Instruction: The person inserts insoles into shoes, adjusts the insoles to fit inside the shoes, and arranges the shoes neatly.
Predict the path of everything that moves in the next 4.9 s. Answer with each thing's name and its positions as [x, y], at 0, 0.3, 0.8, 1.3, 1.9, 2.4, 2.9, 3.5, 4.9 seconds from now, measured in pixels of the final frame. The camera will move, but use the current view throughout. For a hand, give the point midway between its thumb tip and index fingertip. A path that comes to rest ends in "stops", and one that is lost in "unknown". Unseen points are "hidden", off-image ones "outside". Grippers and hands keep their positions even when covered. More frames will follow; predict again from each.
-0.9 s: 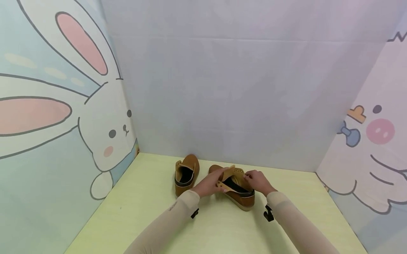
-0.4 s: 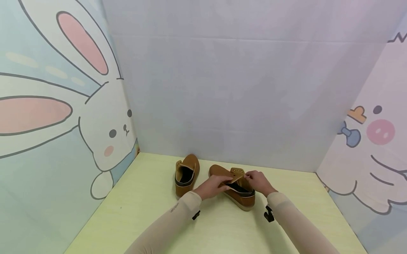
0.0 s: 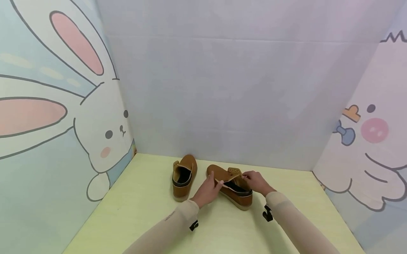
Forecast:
brown leather shoe: [230, 187] [230, 187] [231, 187] [230, 187] [219, 185] [220, 185] [220, 184] [222, 182] [165, 150]
left hand: [221, 180] [223, 183] [227, 185] [227, 186] [221, 180] [220, 184] [220, 182] [220, 178] [157, 148]
right hand: [244, 182] [243, 182] [243, 182] [244, 184] [231, 192] [234, 194] [240, 196] [243, 197] [247, 198]

